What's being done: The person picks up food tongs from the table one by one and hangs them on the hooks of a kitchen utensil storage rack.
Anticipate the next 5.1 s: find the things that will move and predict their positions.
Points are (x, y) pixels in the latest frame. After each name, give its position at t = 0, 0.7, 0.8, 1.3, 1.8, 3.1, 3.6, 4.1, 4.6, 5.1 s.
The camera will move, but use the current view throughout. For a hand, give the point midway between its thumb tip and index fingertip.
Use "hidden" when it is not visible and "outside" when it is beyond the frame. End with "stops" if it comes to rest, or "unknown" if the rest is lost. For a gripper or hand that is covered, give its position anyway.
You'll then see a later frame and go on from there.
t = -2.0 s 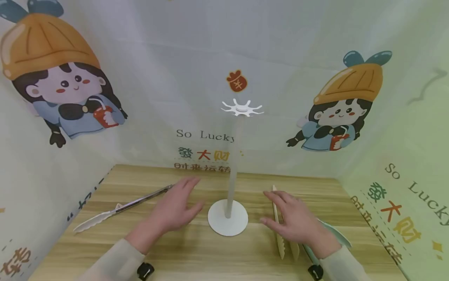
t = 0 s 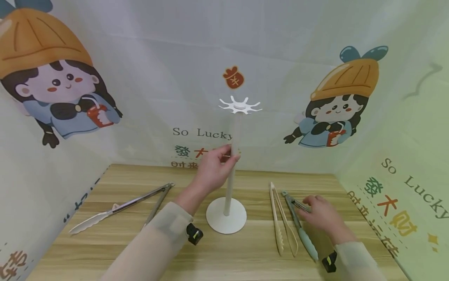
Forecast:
light blue silicone-tipped tongs: (302, 222) (298, 221) (299, 221) (299, 221) (304, 213) (291, 165) (285, 156) (281, 151) (276, 151) (273, 150)
right hand: (289, 201) (287, 205) (288, 207) (287, 206) (291, 196) (279, 152) (272, 142) (268, 138) (263, 137) (261, 136)

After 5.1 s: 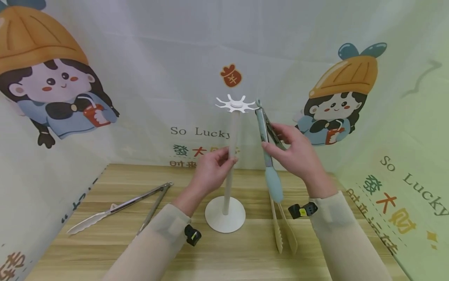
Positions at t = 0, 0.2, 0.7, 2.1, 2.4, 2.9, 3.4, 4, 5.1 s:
light blue silicone-tipped tongs: (270, 149) (269, 149) (266, 150) (252, 151) (252, 151) (248, 151) stops
right hand: (259, 134) (258, 135) (254, 135) (244, 136) (243, 135) (241, 136) (240, 136) (240, 136) (256, 145)

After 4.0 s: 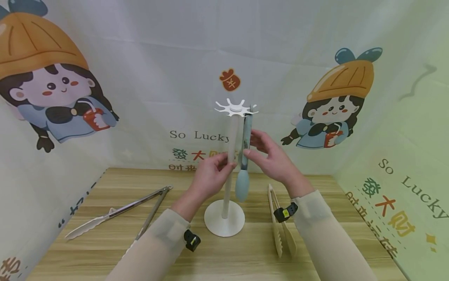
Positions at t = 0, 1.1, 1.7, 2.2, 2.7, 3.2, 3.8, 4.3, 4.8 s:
beige plastic tongs: (279, 222) (279, 222) (279, 222) (279, 222) (279, 222) (279, 222) (279, 221) (278, 221) (279, 210)
right hand: (240, 140) (255, 148) (265, 156) (270, 168) (270, 183) (267, 198) (266, 208) (266, 211) (268, 200)

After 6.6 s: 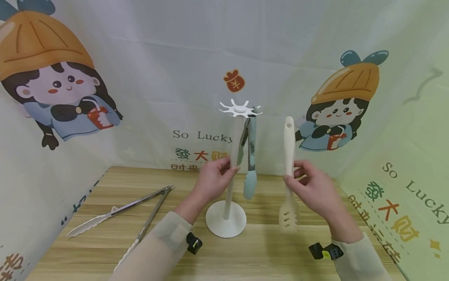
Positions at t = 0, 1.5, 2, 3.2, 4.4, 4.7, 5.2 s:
beige plastic tongs: (289, 175) (257, 169) (255, 172) (251, 172) (242, 168) stops
right hand: (276, 169) (246, 167) (244, 168) (240, 165) (233, 168) stops

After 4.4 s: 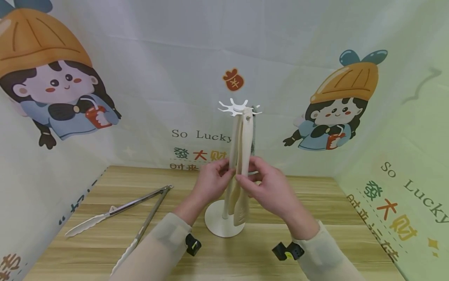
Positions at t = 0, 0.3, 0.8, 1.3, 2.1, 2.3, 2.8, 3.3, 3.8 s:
left hand: (231, 163) (230, 163) (230, 163) (230, 163) (230, 164) (229, 164) (230, 164) (227, 164) (209, 164)
right hand: (232, 167) (231, 168) (232, 167) (232, 167) (242, 168) (248, 167) (254, 170) (258, 171) (260, 173)

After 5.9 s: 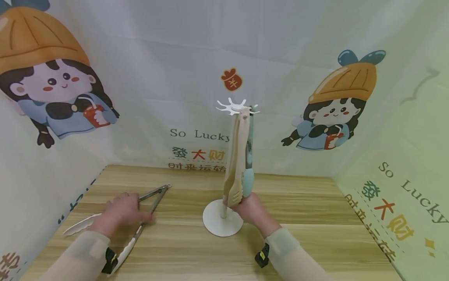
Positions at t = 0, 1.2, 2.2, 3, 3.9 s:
steel tongs with white tips: (132, 215) (133, 211) (158, 174) (173, 158) (180, 165)
left hand: (147, 202) (148, 198) (167, 159) (177, 143) (187, 150)

